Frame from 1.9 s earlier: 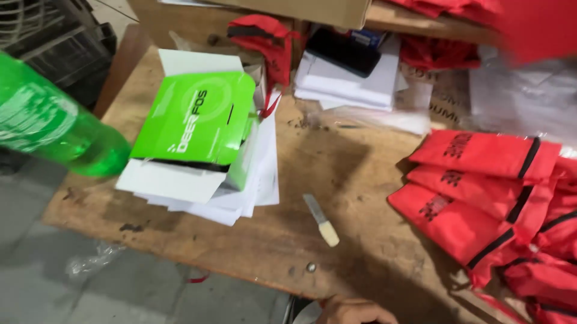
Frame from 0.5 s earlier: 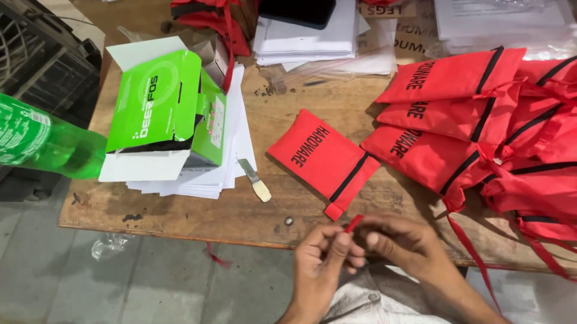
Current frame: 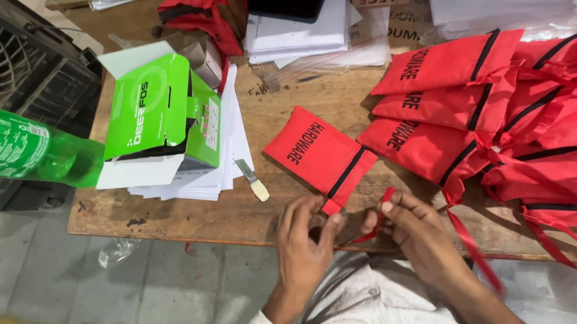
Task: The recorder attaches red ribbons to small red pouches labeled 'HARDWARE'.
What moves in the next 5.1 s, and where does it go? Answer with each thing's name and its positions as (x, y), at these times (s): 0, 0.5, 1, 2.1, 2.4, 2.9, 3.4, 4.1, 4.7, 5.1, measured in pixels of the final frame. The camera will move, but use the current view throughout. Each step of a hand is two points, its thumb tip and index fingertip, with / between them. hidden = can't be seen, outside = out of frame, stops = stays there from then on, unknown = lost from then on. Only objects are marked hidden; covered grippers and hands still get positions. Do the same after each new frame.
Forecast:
red HARDWARE pouch: (320, 157) (335, 171) (340, 172) (341, 173) (338, 174) (337, 174) (335, 175) (335, 177) (339, 177) (331, 173)
long red ribbon: (379, 221) (379, 204) (385, 205) (397, 253) (392, 252) (388, 251) (376, 233) (371, 253) (358, 227) (356, 257)
left hand: (339, 212)/(324, 198) (357, 218)/(358, 210) (366, 229)/(365, 210) (363, 223)/(362, 214) (361, 222)/(362, 215) (367, 232)/(367, 223) (364, 227)/(363, 221) (350, 231)/(351, 214) (341, 226)/(344, 218) (344, 240)/(334, 219)
right hand: (386, 205)/(378, 210) (385, 199)/(380, 206) (391, 195)/(387, 204) (390, 236)/(392, 253) (382, 231)/(378, 242) (375, 231)/(373, 242) (386, 244)/(384, 231) (372, 241)/(369, 229) (355, 241)/(355, 217) (347, 225)/(349, 222)

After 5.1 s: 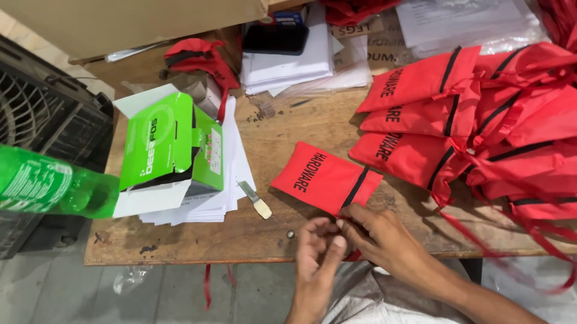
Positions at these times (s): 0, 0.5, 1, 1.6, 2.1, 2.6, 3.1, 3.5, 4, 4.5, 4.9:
red HARDWARE pouch: (326, 180) (321, 187) (313, 208) (390, 303) (394, 272) (390, 269) (396, 272) (397, 278) (387, 285) (454, 304) (430, 292)
long red ribbon: (353, 256) (342, 230) (328, 225) (323, 254) (349, 228) (358, 281) (340, 271) (341, 290) (337, 294) (354, 251) (373, 228)
left hand: (340, 239)/(331, 222) (338, 245)/(347, 245) (310, 236)/(326, 237) (342, 264)/(351, 255) (345, 231)/(342, 217) (355, 223)/(355, 203) (342, 225)/(346, 227) (342, 222)/(350, 219) (333, 230)/(345, 231) (374, 242)/(374, 228) (368, 224)/(364, 213)
right hand: (343, 226)/(345, 224) (344, 225)/(340, 216) (360, 208)/(359, 209) (346, 230)/(336, 227) (349, 203)/(348, 209) (349, 195)/(343, 209) (355, 238)/(352, 216) (369, 233)/(378, 212) (384, 233)/(392, 224) (403, 222)/(384, 214) (389, 212)/(380, 202)

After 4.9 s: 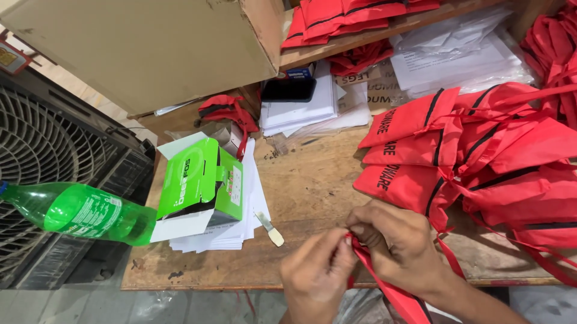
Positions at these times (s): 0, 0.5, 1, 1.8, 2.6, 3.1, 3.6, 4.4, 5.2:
red HARDWARE pouch: (398, 295) (402, 299) (392, 304) (397, 302) (403, 299) (398, 306) (398, 304) (399, 299) (381, 278)
long red ribbon: (350, 241) (339, 277) (326, 254) (328, 250) (342, 252) (351, 245) (349, 245) (364, 250) (334, 257)
left hand: (346, 238)/(340, 228) (340, 239)/(340, 232) (335, 249)/(337, 240) (345, 245)/(341, 239) (348, 252)/(352, 252) (342, 245)/(348, 243) (345, 251)/(350, 250) (340, 236)/(348, 235) (343, 254)/(349, 252)
right hand: (365, 228)/(355, 219) (356, 246)/(352, 215) (356, 256)/(338, 234) (355, 244)/(353, 228) (368, 252)/(367, 244) (361, 251)/(361, 240) (362, 258)/(355, 241) (391, 260)/(392, 264) (381, 252)/(376, 236)

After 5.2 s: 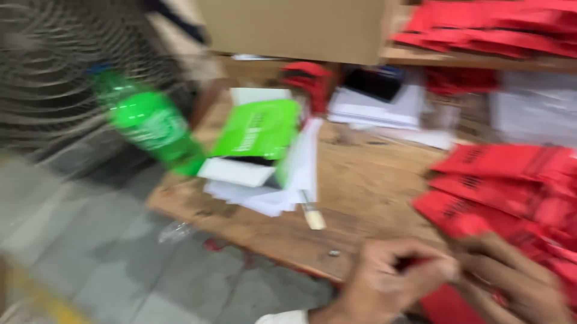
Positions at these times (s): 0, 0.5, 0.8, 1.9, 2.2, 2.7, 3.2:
red HARDWARE pouch: (446, 304) (432, 281) (451, 217) (413, 127) stops
long red ribbon: (410, 264) (402, 254) (376, 243) (398, 223) (410, 244) (400, 239) (415, 237)
small knife with cream handle: (311, 212) (311, 212) (311, 212) (339, 187) (458, 255) (433, 311) (431, 308)
left hand: (445, 266)/(447, 267) (436, 257)/(431, 250) (389, 238)/(387, 236) (384, 311)/(387, 311) (389, 321)/(396, 316) (406, 302)/(411, 277) (420, 296)/(432, 268)
right hand: (458, 279)/(457, 261) (425, 264)/(416, 239) (470, 178)/(435, 169) (360, 207)/(359, 196) (478, 291)/(458, 244) outside/(451, 312) outside/(459, 313)

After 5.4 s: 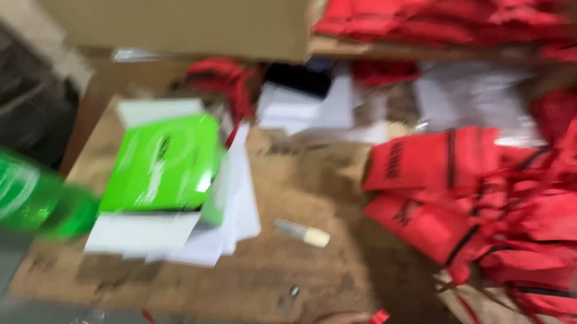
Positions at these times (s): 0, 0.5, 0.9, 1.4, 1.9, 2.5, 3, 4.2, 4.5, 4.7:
red HARDWARE pouch: hidden (311, 144) (331, 184) (327, 193) (346, 197) (353, 198) stops
long red ribbon: hidden outside (381, 314) (359, 266) (346, 267) (344, 273) (341, 275) (345, 276) (378, 304) (371, 301)

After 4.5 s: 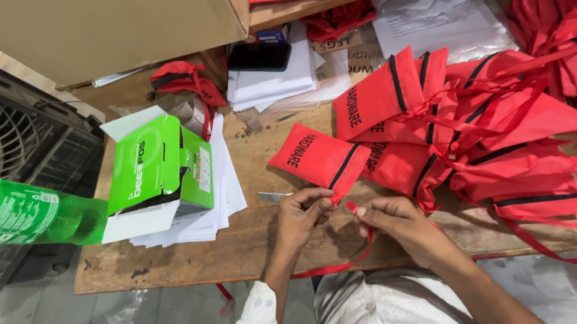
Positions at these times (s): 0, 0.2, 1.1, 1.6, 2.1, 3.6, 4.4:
red HARDWARE pouch: (320, 160) (322, 163) (321, 166) (315, 166) (316, 163) (319, 168) (305, 158)
long red ribbon: (359, 254) (354, 252) (351, 253) (333, 253) (330, 251) (326, 258) (316, 179)
left hand: (328, 200)/(331, 193) (331, 204)/(333, 196) (336, 210)/(338, 200) (334, 207)/(334, 200) (329, 209)/(328, 194) (317, 205)/(303, 207) (307, 194)/(317, 193)
right hand: (364, 208)/(357, 219) (354, 212)/(349, 223) (344, 209)/(342, 220) (349, 223)/(349, 215) (349, 216)/(350, 215) (331, 215)/(327, 199) (331, 171)/(335, 170)

